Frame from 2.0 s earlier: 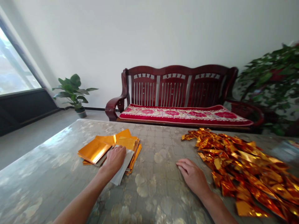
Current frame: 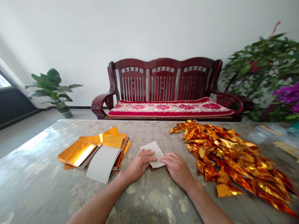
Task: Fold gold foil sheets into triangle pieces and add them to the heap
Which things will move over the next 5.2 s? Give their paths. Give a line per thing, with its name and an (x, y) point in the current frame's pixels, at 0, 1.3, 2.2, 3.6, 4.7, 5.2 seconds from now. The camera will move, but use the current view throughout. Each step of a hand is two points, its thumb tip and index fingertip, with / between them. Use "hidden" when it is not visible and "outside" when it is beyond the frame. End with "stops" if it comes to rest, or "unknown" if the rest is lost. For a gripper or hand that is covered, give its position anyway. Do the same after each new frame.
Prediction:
left hand: (149, 162)/(157, 160) (149, 160)/(151, 162) (149, 159)/(146, 162) (149, 160)/(147, 163) (155, 165)/(162, 161) (153, 171)/(159, 164)
right hand: (168, 162)/(160, 160) (165, 161)/(163, 163) (167, 159)/(168, 163) (168, 160)/(169, 164) (167, 159)/(170, 163) (168, 158)/(172, 162)

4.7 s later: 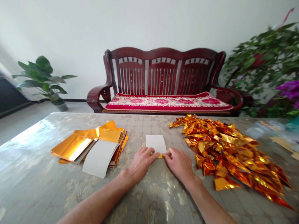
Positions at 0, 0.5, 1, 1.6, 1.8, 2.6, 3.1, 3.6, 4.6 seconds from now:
gold foil sheet with white back: (156, 146) (155, 146) (155, 146) (155, 146) (156, 147) (148, 146) (155, 147) (156, 147) (158, 148)
left hand: (153, 159)/(161, 156) (152, 165)/(157, 158) (149, 165)/(153, 157) (145, 165)/(147, 162) (147, 165)/(148, 163) (155, 158)/(160, 149) (142, 154)/(152, 151) (153, 156)/(152, 160) (149, 152)/(146, 157)
right hand: (166, 153)/(169, 158) (167, 153)/(170, 156) (162, 153)/(166, 148) (167, 151)/(170, 151) (167, 152)/(169, 155) (163, 161)/(157, 156) (165, 154)/(163, 156) (162, 157)/(161, 158) (166, 154)/(167, 158)

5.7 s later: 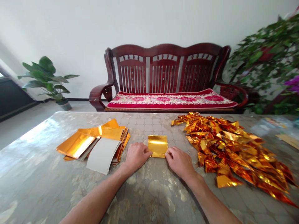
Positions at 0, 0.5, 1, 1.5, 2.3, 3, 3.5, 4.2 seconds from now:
left hand: (150, 152)/(146, 155) (150, 152)/(146, 156) (150, 153)/(146, 155) (150, 153)/(146, 154) (150, 153)/(147, 155) (150, 154)/(148, 151) (154, 164)/(156, 162) (149, 166)/(152, 162)
right hand: (168, 152)/(169, 157) (168, 153)/(169, 157) (168, 153)/(169, 157) (168, 153)/(168, 157) (167, 153)/(169, 157) (168, 153)/(169, 156) (161, 159)/(159, 159) (180, 152)/(173, 150)

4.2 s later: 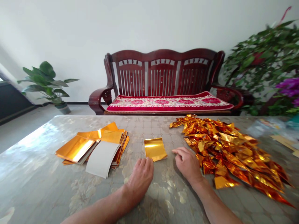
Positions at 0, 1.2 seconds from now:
left hand: (148, 169)/(151, 165) (156, 164)/(155, 166)
right hand: (179, 155)/(172, 152) (169, 154)/(168, 148)

